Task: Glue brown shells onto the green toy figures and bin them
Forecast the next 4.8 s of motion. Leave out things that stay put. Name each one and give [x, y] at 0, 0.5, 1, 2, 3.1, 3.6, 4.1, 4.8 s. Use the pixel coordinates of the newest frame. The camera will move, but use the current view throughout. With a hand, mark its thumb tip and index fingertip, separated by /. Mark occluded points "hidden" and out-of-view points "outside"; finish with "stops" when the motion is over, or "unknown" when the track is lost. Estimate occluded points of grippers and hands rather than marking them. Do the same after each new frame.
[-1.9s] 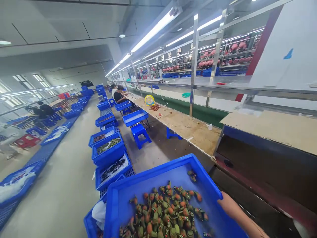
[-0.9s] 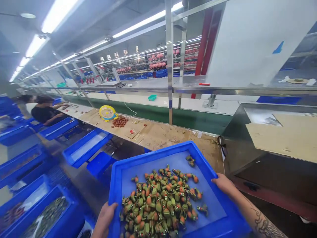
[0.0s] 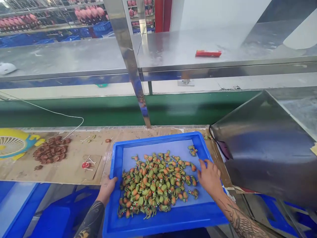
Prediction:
blue plastic tray of toy figures: [162, 182] [167, 180] [168, 176] stops
left hand: [118, 178]/[118, 176] [114, 178]/[111, 173] outside outside outside unknown
right hand: [200, 170]/[199, 160] [183, 173]/[183, 168] outside outside unknown

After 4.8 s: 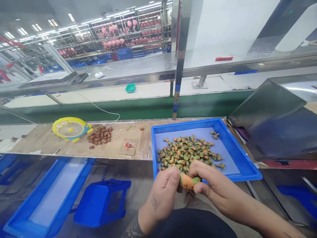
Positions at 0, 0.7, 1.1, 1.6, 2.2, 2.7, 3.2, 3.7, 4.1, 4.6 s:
green toy figure with orange head: [188, 182] [169, 194] [166, 206] [163, 216] [173, 234] outside outside outside outside outside
small green toy cap: [180, 183] [162, 193] [159, 199] [159, 210] [170, 230] outside outside outside outside [187, 237]
left hand: [178, 169]/[181, 188] [159, 207]/[164, 194] [156, 204]/[155, 205] [152, 206]/[151, 218] [167, 223]/[160, 237] [194, 232]/outside outside outside outside [180, 220]/[193, 232]
right hand: [196, 186]/[193, 187] [170, 191]/[169, 206] [158, 210]/[165, 216] [160, 218]/[162, 227] [173, 237]/outside outside outside outside outside outside

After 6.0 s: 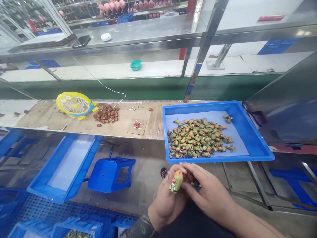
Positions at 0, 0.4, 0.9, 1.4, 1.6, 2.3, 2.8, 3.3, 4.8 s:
green toy figure with orange head: [176, 181] [200, 176] [294, 192] outside outside outside outside [202, 221] [153, 212]
small green toy cap: hidden [209, 171] [307, 187] outside outside outside outside [211, 223] [159, 211]
left hand: [169, 168]/[186, 174] [194, 170]/[198, 168] outside/[286, 181] outside outside outside outside [213, 234]/[201, 211] [156, 212]/[159, 203]
right hand: [182, 179]/[177, 167] [207, 172]/[206, 173] [307, 196]/[316, 192] outside outside outside outside [213, 232]/[205, 217] [164, 214]/[151, 204]

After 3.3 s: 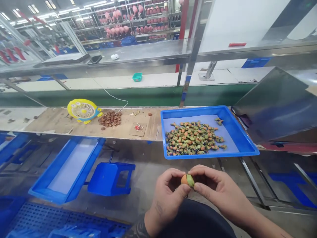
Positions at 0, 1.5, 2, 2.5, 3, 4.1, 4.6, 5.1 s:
green toy figure with orange head: [185, 180] [150, 180] [152, 184] [146, 190] [144, 193] [173, 184] [235, 166] [235, 160]
small green toy cap: [190, 180] [154, 179] [159, 182] [154, 187] [151, 190] [171, 182] [232, 164] [244, 149]
left hand: [190, 185]/[186, 178] [152, 176]/[155, 177] [158, 194]/[157, 176] [155, 200]/[152, 180] [153, 202]/[151, 182] [170, 180]/[175, 175] [235, 161]/[228, 159] [232, 154]/[228, 159]
right hand: [190, 183]/[187, 179] [158, 182]/[149, 174] [160, 186]/[156, 179] [155, 191]/[152, 183] [151, 194]/[148, 194] [182, 193]/[172, 171] [244, 174]/[230, 155] [246, 146]/[232, 149]

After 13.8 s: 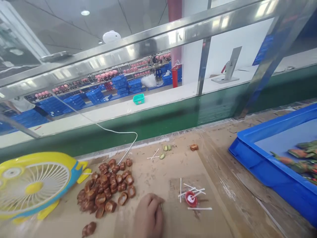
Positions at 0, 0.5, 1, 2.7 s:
green toy figure with orange head: hidden hidden [154, 217] [137, 224]
left hand: [158, 205]/[165, 203] [159, 208]/[167, 203] [149, 228]/[157, 208] [134, 232]/[138, 214]

